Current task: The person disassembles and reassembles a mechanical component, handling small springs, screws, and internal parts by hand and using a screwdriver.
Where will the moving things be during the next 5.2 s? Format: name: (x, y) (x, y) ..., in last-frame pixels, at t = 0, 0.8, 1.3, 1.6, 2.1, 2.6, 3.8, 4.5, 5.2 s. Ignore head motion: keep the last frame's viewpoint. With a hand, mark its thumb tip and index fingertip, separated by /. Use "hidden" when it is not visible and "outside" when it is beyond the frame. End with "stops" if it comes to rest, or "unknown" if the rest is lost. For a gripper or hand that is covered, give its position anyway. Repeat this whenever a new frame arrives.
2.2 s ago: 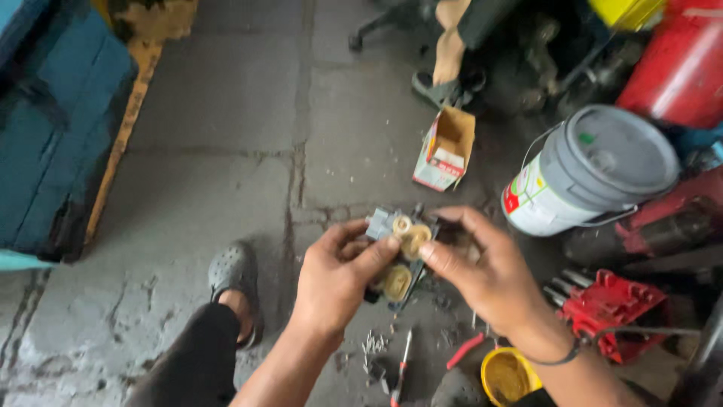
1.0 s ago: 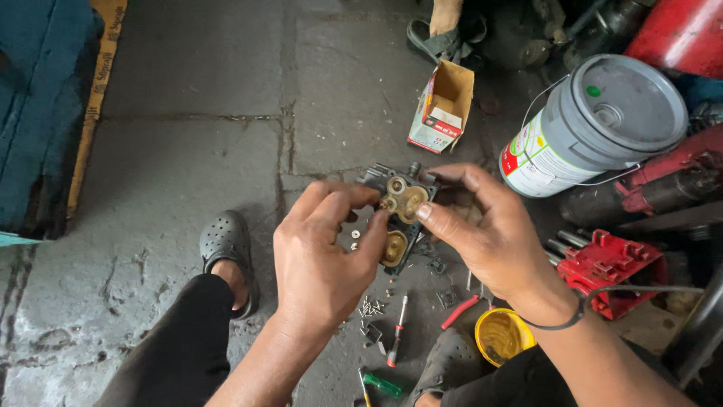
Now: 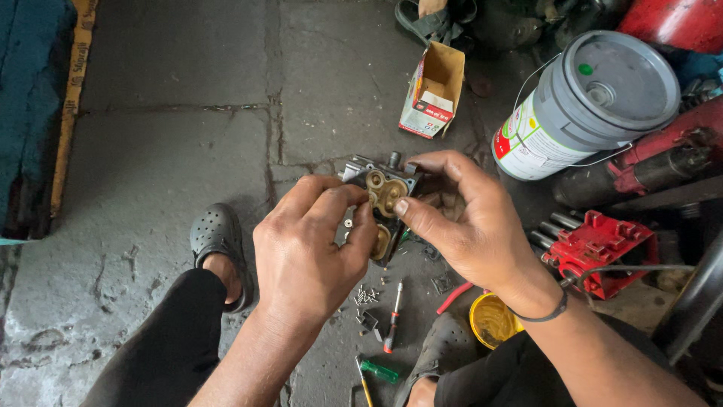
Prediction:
black gear housing with tan inserts: (382, 208) (373, 215) (371, 217) (373, 212) (380, 211) (399, 167) (387, 180) (302, 216) (300, 209)
left hand: (367, 207)/(358, 194) (358, 218)/(328, 197) (363, 206)/(362, 191) (359, 201)/(368, 188) (333, 180)/(363, 186) (356, 170)/(374, 160) (355, 182)/(367, 170) (264, 221)/(289, 214) (258, 203)/(293, 202)
right hand: (403, 208)/(407, 173) (393, 219)/(401, 178) (409, 205)/(401, 173) (409, 196)/(401, 169) (416, 192)/(405, 169) (446, 167)/(433, 145) (467, 156)/(453, 141) (455, 171)/(457, 158) (445, 178)/(449, 169)

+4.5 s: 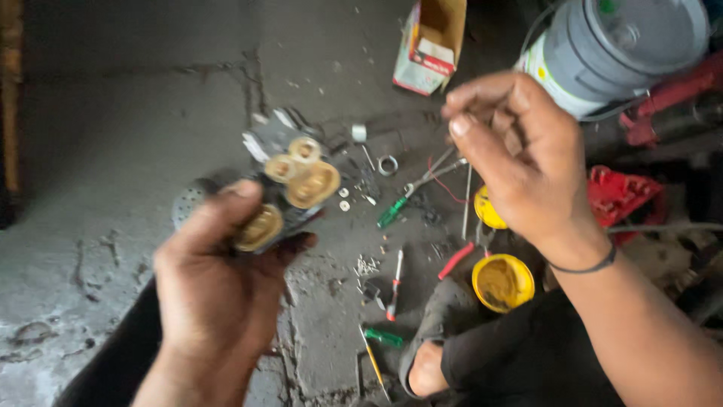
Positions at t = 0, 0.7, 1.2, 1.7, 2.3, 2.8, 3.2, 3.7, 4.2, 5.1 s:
black gear housing with tan inserts: (285, 187) (282, 179) (308, 163) (349, 146) (352, 147) (347, 148) (339, 146) (340, 158) (274, 179) (256, 160)
left hand: (240, 194)/(270, 185) (229, 173)/(273, 171) (258, 157)/(298, 154) (304, 139)/(338, 142) (313, 137)/(333, 134) (290, 120)/(328, 133) (249, 120)/(316, 137) (279, 131)/(325, 131) (161, 147)/(258, 143) (141, 142)/(202, 126)
right hand: (459, 125)/(461, 109) (448, 132)/(453, 121) (433, 151)/(438, 131) (433, 148)/(440, 118) (441, 135)/(447, 113) (449, 124)/(475, 78) (438, 92)/outside (439, 74)/outside (442, 120)/(446, 98) (384, 230)/(386, 226)

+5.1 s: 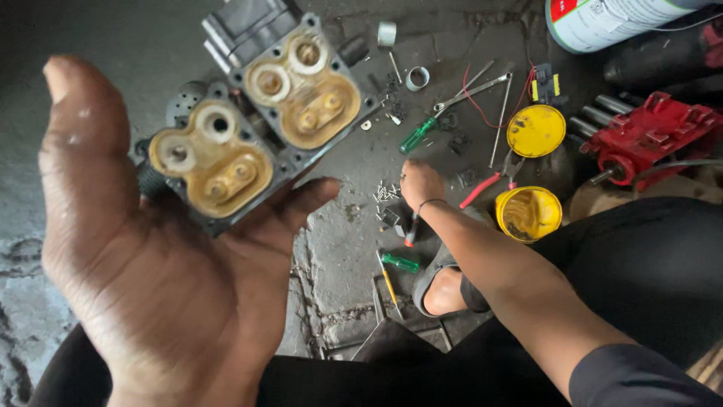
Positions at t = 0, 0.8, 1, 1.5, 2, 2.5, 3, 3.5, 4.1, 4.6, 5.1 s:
black gear housing with tan inserts: (262, 122) (335, 142) (366, 137) (405, 134) (410, 134) (399, 146) (389, 158) (386, 167) (387, 162) (405, 165) (433, 192)
small round gear: hidden hidden hidden (539, 75) (535, 73) (431, 132) (367, 153) (370, 154) (373, 155) hidden hidden
left hand: (29, 101)/(167, 58) (161, 112)/(307, 105) (204, 95)/(326, 109) (290, 79)/(374, 103) (296, 84)/(377, 111) (310, 75)/(394, 110) (306, 86)/(399, 118) (309, 84)/(393, 120) (311, 81)/(395, 122) (341, 102)/(397, 121) (386, 230)/(411, 132)
right hand: (403, 177)/(406, 173) (404, 149)/(410, 147) (462, 56)/(460, 59) (544, 95)/(518, 56) (548, 91)/(521, 55) (463, 146)/(448, 120) (400, 148)/(382, 122) (397, 155)/(389, 132) (395, 159)/(396, 132) (424, 158)/(427, 102) (630, 11)/outside

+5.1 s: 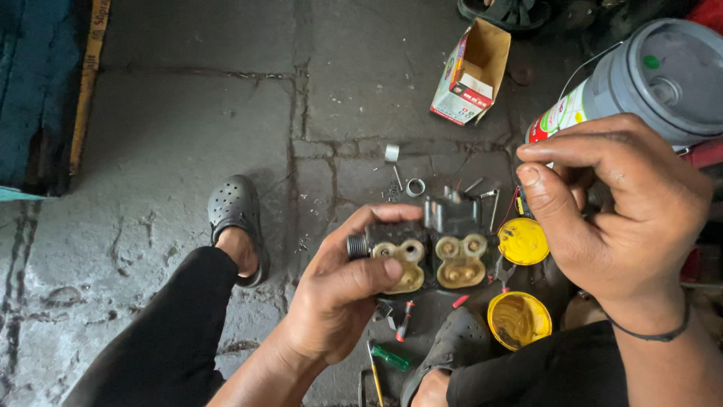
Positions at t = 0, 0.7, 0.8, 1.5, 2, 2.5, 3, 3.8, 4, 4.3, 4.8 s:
black gear housing with tan inserts: (427, 251) (418, 244) (414, 240) (378, 241) (388, 237) (389, 232) (390, 233) (388, 232) (391, 230) (394, 230) (401, 221)
small round gear: hidden hidden hidden (365, 230) (375, 228) (379, 225) (381, 227) hidden hidden hidden hidden
left hand: (396, 269)/(416, 214) (374, 229)/(404, 213) (367, 221)/(402, 209) (343, 194)/(396, 202) (347, 194)/(395, 203) (352, 192)/(390, 197) (361, 193)/(390, 210) (362, 193)/(392, 201) (369, 196)/(393, 199) (354, 189)/(390, 198) (332, 190)/(369, 194)
right hand: (531, 167)/(540, 153) (494, 180)/(504, 171) (479, 189)/(485, 179) (381, 242)/(381, 222) (397, 230)/(394, 210) (392, 231)/(397, 215) (391, 232)/(401, 217) (393, 224)/(397, 214) (392, 223)/(400, 216) (405, 223)/(410, 206) (677, 171)/(668, 188)

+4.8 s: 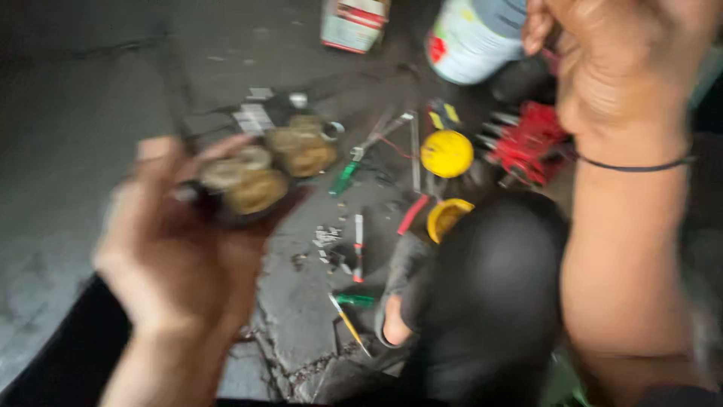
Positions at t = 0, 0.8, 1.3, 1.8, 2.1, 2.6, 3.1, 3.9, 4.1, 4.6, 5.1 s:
black gear housing with tan inserts: (262, 170) (230, 141) (234, 146) (272, 150) (274, 150) (279, 154) (277, 153) (269, 153) stops
small round gear: hidden hidden hidden (451, 121) (292, 143) (260, 136) (257, 148) (236, 150) (235, 151) (244, 152) (242, 147)
left hand: (143, 157)/(213, 150) (150, 157)/(200, 141) (153, 132)/(207, 106) (152, 125)/(248, 120) (174, 121)/(257, 119) (210, 135)/(262, 113) (218, 135)/(261, 116) (215, 133)/(255, 118) (216, 134)/(255, 117) (223, 137)/(256, 123) (215, 134)/(255, 118)
right hand: (527, 27)/(525, 51) (455, 239)/(462, 236) (465, 212)/(466, 221) (479, 116)/(458, 117) (314, 145)/(311, 135) (281, 140)/(276, 118) (282, 142)/(273, 119) (260, 153)/(247, 127) (259, 154)/(245, 128) (265, 155)/(259, 133) (266, 152)/(259, 129)

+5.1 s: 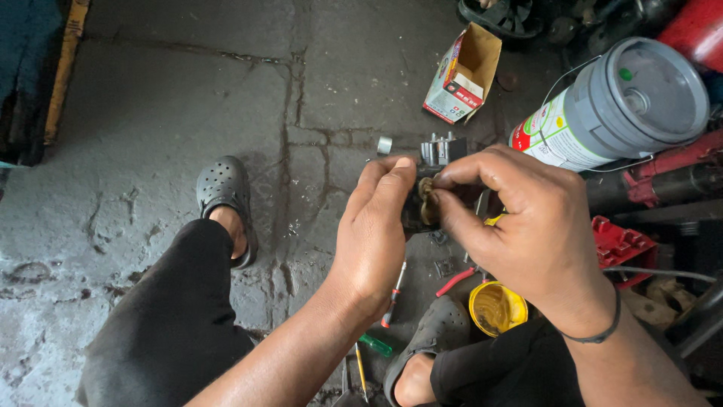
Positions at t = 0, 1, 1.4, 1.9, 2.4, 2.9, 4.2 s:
black gear housing with tan inserts: (425, 197) (425, 194) (422, 196) (420, 193) (419, 195) (440, 193) (449, 187)
small round gear: (428, 184) (424, 182) (418, 183) (419, 184) (418, 186) hidden (416, 176)
left hand: (401, 168)/(420, 164) (393, 167)/(421, 164) (382, 161)/(420, 171) (390, 166)/(417, 166) (392, 168)/(416, 165) (416, 178)/(427, 172) (403, 168)/(438, 174)
right hand: (442, 194)/(450, 177) (442, 186)/(440, 179) (442, 187)/(441, 173) (437, 191)/(441, 176) (432, 191)/(438, 178) (471, 160)/(463, 147) (499, 145)/(494, 135)

